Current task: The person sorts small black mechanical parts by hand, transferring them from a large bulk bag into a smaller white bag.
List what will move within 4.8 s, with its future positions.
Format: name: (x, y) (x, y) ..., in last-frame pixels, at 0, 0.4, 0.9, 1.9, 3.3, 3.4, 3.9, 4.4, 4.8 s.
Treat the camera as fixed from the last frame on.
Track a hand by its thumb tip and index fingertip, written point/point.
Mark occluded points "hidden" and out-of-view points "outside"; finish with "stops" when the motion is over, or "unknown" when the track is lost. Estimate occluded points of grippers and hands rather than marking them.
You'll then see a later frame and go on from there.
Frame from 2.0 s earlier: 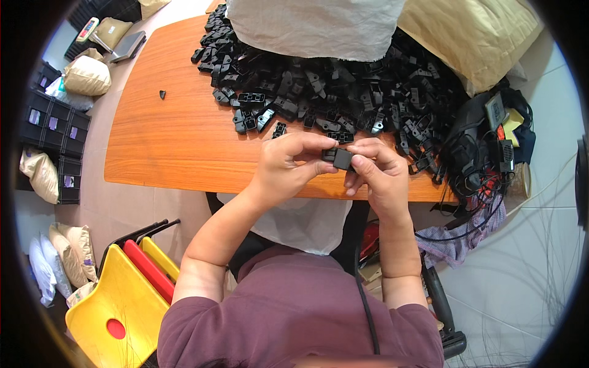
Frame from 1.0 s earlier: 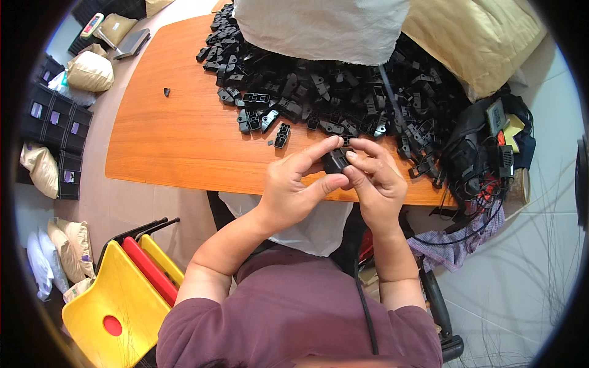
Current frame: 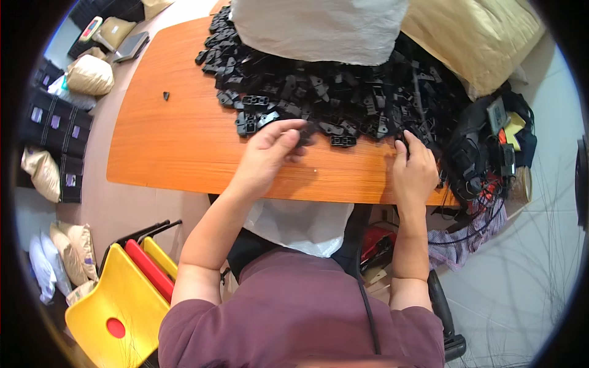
black plastic insert: (304, 134) (327, 131) (334, 142) hidden hidden hidden hidden hidden hidden
black plastic cover: (402, 141) (368, 127) (344, 149) hidden hidden hidden hidden hidden hidden
black plastic insert: hidden hidden hidden (321, 129) (307, 217) (289, 224) hidden hidden hidden
black plastic cover: hidden hidden hidden (375, 148) (313, 219) (292, 225) hidden hidden hidden
left hand: (294, 131)/(302, 121) (327, 145)/(325, 116) (345, 164)/(340, 137) (315, 133)/(307, 105) (319, 149)/(327, 130) (323, 139)/(329, 129) (326, 137)/(322, 120) (314, 131)/(311, 112) (315, 132)/(314, 116)
right hand: (398, 144)/(406, 135) (383, 135)/(380, 125) (353, 150)/(355, 137) (380, 152)/(380, 140) (333, 216)/(333, 203) (367, 158)/(372, 148) (389, 111)/(395, 103) (390, 119)/(391, 107) (372, 122)/(382, 112)

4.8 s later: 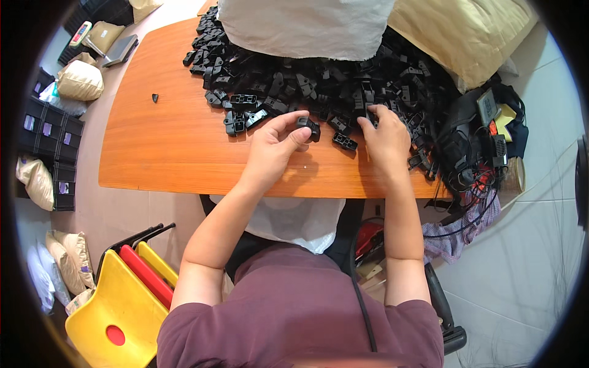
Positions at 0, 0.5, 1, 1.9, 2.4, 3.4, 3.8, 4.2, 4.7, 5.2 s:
black plastic insert: (308, 128) (316, 129) (318, 143) hidden hidden hidden hidden hidden hidden hidden
black plastic cover: (371, 118) (331, 130) (323, 148) hidden hidden hidden hidden hidden hidden hidden
black plastic insert: (345, 142) hidden hidden hidden (328, 142) (317, 154) (313, 157) (318, 155) (322, 193) (305, 215)
black plastic cover: hidden hidden hidden (372, 132) (344, 143) (357, 121) (329, 158) (328, 156) (330, 194) (313, 218)
left hand: (309, 129)/(307, 113) (319, 136)/(319, 119) (321, 158)/(320, 129) (316, 150)/(324, 138) (324, 128)/(329, 135) (317, 151)/(313, 127) (315, 147)/(324, 134) (321, 167)/(324, 133) (319, 205)/(324, 172) (295, 174)/(302, 147)
right hand: (365, 119)/(375, 109) (339, 144)/(343, 126) (330, 158)/(332, 145) (373, 138)/(378, 130) (343, 156)/(349, 138) (350, 131)/(363, 113) (334, 165)/(339, 141) (332, 167)/(335, 142) (327, 206)/(327, 177) (317, 224)/(316, 208)

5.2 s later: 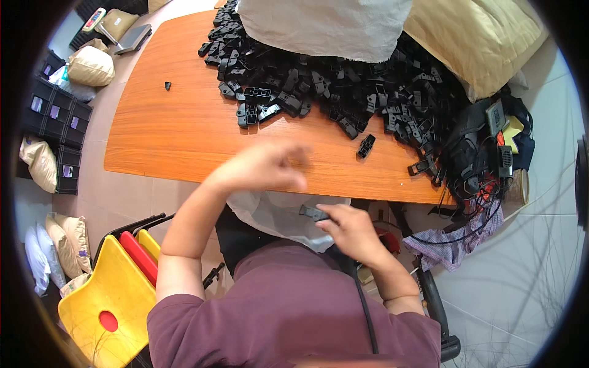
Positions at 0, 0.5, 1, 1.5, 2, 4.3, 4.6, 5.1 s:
black plastic insert: hidden (284, 110) (311, 136) (330, 145) (334, 142) hidden hidden hidden
black plastic cover: hidden hidden (411, 129) (342, 144) (346, 145) hidden hidden hidden
black plastic insert: (269, 112) (269, 112) (269, 112) (269, 112) (269, 112) (321, 128) (363, 124) (355, 118)
black plastic cover: hidden hidden hidden hidden hidden (389, 119) (386, 107) (375, 121)
left hand: (302, 169)/(310, 142) (294, 113)/(286, 104) (308, 143)/(309, 125) (332, 157)/(332, 117) (336, 156)/(331, 113) (318, 136)/(318, 119) (365, 132)/(367, 117) (353, 128)/(354, 109)
right hand: (321, 221)/(321, 205) (362, 144)/(373, 124) (407, 128)/(419, 126) (351, 140)/(347, 129) (353, 144)/(347, 132) (380, 119)/(390, 114) (393, 103)/(397, 96) (370, 133)/(381, 111)

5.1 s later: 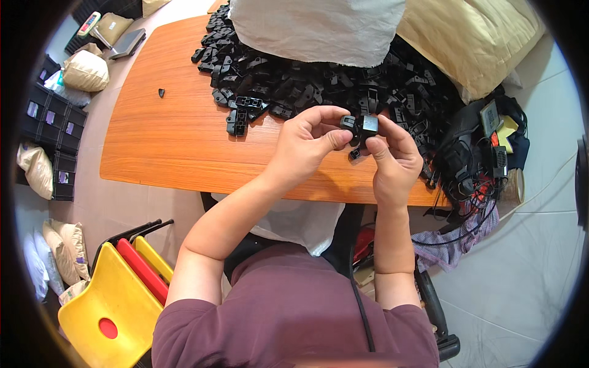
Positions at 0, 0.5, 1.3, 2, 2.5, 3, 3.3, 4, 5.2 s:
black plastic insert: (349, 124) (346, 128) (323, 173) hidden hidden hidden hidden hidden hidden
black plastic cover: (369, 126) (376, 130) (335, 176) hidden hidden hidden hidden hidden hidden
black plastic insert: (248, 103) (248, 103) (248, 103) (250, 105) (318, 135) (322, 119) (318, 136) (293, 210) hidden
black plastic cover: hidden hidden hidden (368, 123) (339, 126) (349, 134) (337, 138) (300, 206) hidden
left hand: (348, 133)/(348, 114) (345, 139)/(345, 117) (320, 177)/(324, 156) (255, 111)/(252, 97) (310, 124)/(318, 124) (324, 136)/(321, 99) (324, 147)/(330, 115) (286, 134)/(281, 111) (315, 145)/(312, 119)
right hand: (365, 139)/(375, 116) (372, 146)/(386, 123) (327, 186)/(335, 159) (366, 126)/(374, 109) (339, 140)/(352, 112) (339, 156)/(346, 124) (335, 151)/(345, 123) (331, 207)/(329, 199) (345, 141)/(338, 132)

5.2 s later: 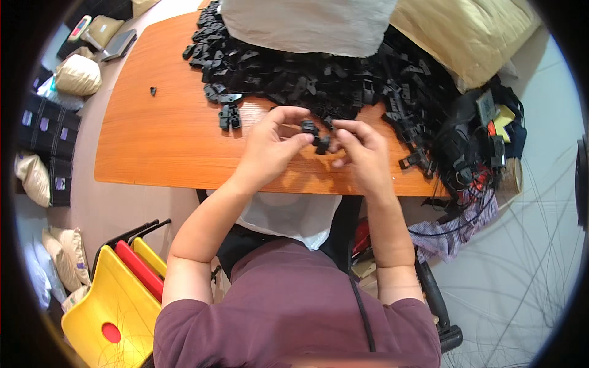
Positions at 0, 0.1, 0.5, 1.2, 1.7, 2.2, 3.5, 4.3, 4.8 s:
black plastic insert: (308, 129) (299, 128) (303, 119) (319, 124) (326, 170) (294, 203) hidden hidden hidden
black plastic cover: hidden hidden (397, 107) (336, 127) (331, 171) (305, 203) hidden hidden hidden
black plastic insert: hidden hidden hidden hidden hidden hidden (290, 109) (318, 128) (309, 177)
black plastic cover: hidden hidden hidden hidden hidden hidden (343, 137) (331, 130) (314, 181)
left hand: (309, 138)/(305, 111) (299, 133)/(295, 115) (301, 126)/(298, 104) (318, 134)/(321, 111) (334, 193)/(329, 149) (279, 228)/(274, 206) (296, 114)/(284, 97) (323, 150)/(328, 113) (297, 160)/(293, 125)
right hand: (339, 132)/(332, 124) (335, 130)/(330, 119) (394, 107)/(398, 101) (352, 131)/(342, 121) (331, 165)/(339, 133) (301, 217)/(308, 196) (342, 144)/(354, 124) (334, 148)/(339, 121) (318, 190)/(314, 176)

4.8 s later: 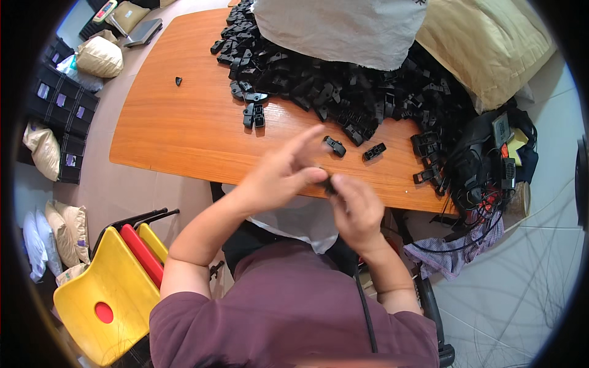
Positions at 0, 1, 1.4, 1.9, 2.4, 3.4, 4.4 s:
black plastic insert: (259, 115) (341, 133) (337, 140) (319, 201) hidden hidden hidden
black plastic cover: hidden (360, 146) (343, 144) (327, 205) hidden hidden hidden
black plastic insert: hidden (276, 106) (276, 106) (286, 118) (296, 130) (336, 130) (322, 195)
black plastic cover: hidden hidden hidden hidden (421, 133) (355, 134) (330, 200)
left hand: (318, 163)/(318, 130) (335, 143)/(339, 117) (344, 157)/(349, 127) (304, 143)/(306, 114) (295, 134)/(297, 116) (336, 142)/(336, 118) (311, 157)/(315, 124)
right hand: (334, 196)/(333, 181) (373, 142)/(361, 133) (355, 149)/(351, 133) (326, 212)/(334, 194) (414, 134)/(428, 123) (358, 153)/(356, 137) (339, 210)/(333, 194)

